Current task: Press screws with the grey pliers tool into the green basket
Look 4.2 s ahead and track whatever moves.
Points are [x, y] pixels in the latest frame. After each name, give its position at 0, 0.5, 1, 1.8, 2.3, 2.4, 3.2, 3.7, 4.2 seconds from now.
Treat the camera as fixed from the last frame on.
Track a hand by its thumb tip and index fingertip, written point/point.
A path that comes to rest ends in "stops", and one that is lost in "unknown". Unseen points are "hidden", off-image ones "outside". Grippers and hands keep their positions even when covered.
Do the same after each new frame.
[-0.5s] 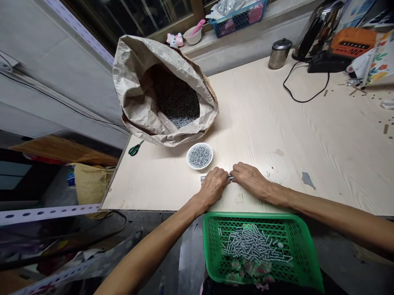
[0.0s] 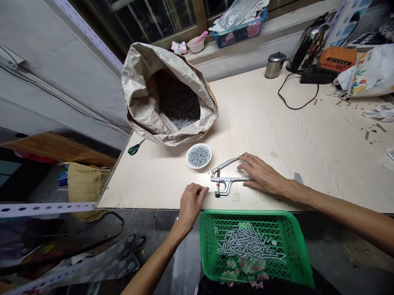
grey metal pliers: [227, 179] [226, 178] [229, 173] [230, 173] [233, 174] stops
green plastic basket: [253, 247] [253, 247] [253, 247] [253, 247] [253, 247] [253, 247] [251, 249] [248, 249] [247, 256]
small silver screw: hidden hidden hidden hidden hidden hidden [211, 188] [214, 205] [219, 217]
left hand: [206, 188]/[206, 194] [218, 186]/[215, 192] [210, 173]/[211, 179] [201, 157]/[203, 155] [201, 154]/[202, 156] [201, 158]/[201, 160] [211, 185]/[209, 183] [216, 206]/[214, 203] [220, 219]/[219, 213]
right hand: [245, 181]/[238, 170] [241, 176]/[241, 177] [247, 175]/[246, 179] [248, 175]/[247, 178] [248, 178]/[245, 172] [262, 187]/[259, 179] [291, 233]/[287, 232] [287, 232]/[283, 232] [285, 233]/[279, 228]

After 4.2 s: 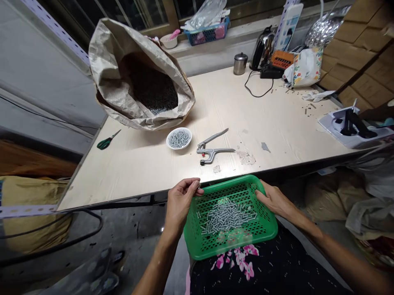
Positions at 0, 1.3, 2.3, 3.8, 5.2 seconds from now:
grey metal pliers: [212, 151] [209, 153] [210, 158] [212, 165] [210, 157]
small silver screw: [199, 182] [195, 157] [203, 167] [204, 173] hidden
left hand: [200, 181]/[199, 180] [196, 157]/[196, 156] [205, 167]/[204, 170] [205, 171]/[202, 177] [191, 164]/[195, 169]
right hand: [257, 191]/[253, 190] [220, 150]/[220, 155] [222, 155]/[222, 160] [225, 166]/[221, 154] [220, 154]/[218, 156]

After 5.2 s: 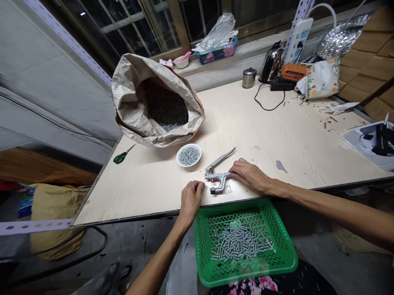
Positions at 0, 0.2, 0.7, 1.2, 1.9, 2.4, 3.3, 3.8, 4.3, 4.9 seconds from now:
grey metal pliers: [221, 176] [227, 167] [226, 174] [225, 175] stops
small silver screw: hidden hidden hidden hidden [192, 151] [183, 153] [216, 181] stops
left hand: [202, 183]/[205, 188] [212, 186]/[212, 187] [189, 167]/[194, 164] [190, 156]/[192, 159] [197, 155]/[196, 155] [186, 153]/[185, 155] [219, 180]/[216, 184] [222, 183]/[217, 186] [221, 184]/[216, 187] [216, 183]/[216, 187]
right hand: [231, 173]/[230, 175] [238, 166]/[235, 167] [236, 172]/[233, 174] [235, 172]/[233, 174] [190, 150]/[192, 152] [188, 147]/[188, 150] [245, 175]/[245, 181] [247, 175]/[247, 184] [243, 176]/[244, 180] [237, 157]/[232, 159]

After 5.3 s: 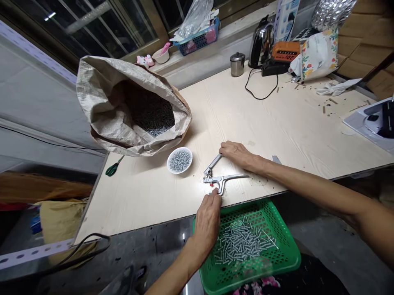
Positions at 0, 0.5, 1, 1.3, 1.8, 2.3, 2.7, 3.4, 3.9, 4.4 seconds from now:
left hand: [217, 203]/[224, 196] [211, 188]/[210, 192] [216, 190]/[213, 196] [216, 193]/[212, 197] [220, 195]/[213, 197] [219, 187]/[214, 186] [227, 183]/[227, 172] [200, 188]/[199, 197] [193, 192]/[194, 195] [177, 169]/[180, 168]
right hand: [226, 152]/[225, 158] [230, 179]/[232, 179] [233, 177]/[234, 182] [232, 177]/[233, 182] [233, 186]/[220, 160] [229, 183]/[228, 171] [235, 180]/[233, 174] [227, 184]/[223, 180] [225, 177]/[225, 178] [227, 175]/[225, 176]

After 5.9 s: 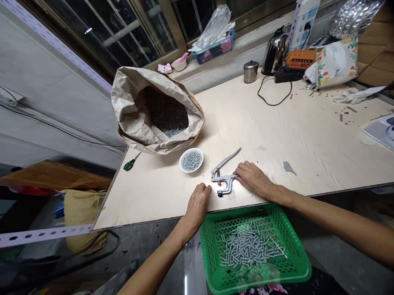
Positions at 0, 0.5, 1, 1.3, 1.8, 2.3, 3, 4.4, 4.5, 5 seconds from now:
grey metal pliers: [227, 178] [226, 180] [225, 180] [225, 183] [226, 185] [226, 185] [231, 179] [224, 185] stops
small silver screw: hidden [217, 188] [216, 190] [217, 193] [218, 196] [218, 197] hidden hidden hidden hidden
left hand: [208, 192]/[211, 195] [218, 186]/[217, 190] [217, 187]/[215, 190] [222, 192]/[217, 197] [222, 195]/[218, 200] [223, 195]/[219, 201] [237, 181]/[235, 178] [211, 197]/[212, 195] [192, 173]/[194, 175] [189, 159]/[192, 162]
right hand: [236, 175]/[235, 176] [235, 176]/[236, 180] [235, 175]/[237, 180] [234, 178]/[237, 181] [236, 189]/[227, 167] [240, 186]/[236, 171] [241, 177]/[242, 177] [236, 183]/[238, 185] stops

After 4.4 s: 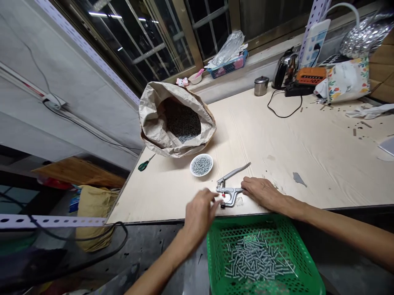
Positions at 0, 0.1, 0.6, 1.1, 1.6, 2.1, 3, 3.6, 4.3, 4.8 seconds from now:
small silver screw: hidden hidden hidden [220, 196] [225, 199] [224, 199] [225, 205] stops
left hand: [220, 200]/[221, 199] [203, 176]/[204, 178] [200, 164]/[202, 166] [222, 195]/[220, 197] [229, 197]/[224, 202] [228, 197]/[223, 203] [232, 206]/[222, 209] [250, 210]/[255, 211] [224, 201]/[223, 205] [230, 205]/[221, 212]
right hand: [245, 190]/[246, 192] [245, 190]/[246, 193] [244, 189]/[246, 192] [252, 193]/[250, 199] [252, 192]/[250, 198] [251, 192]/[250, 196] [250, 193]/[249, 197] [246, 174]/[245, 176] [249, 200]/[250, 198] [249, 197]/[251, 199]

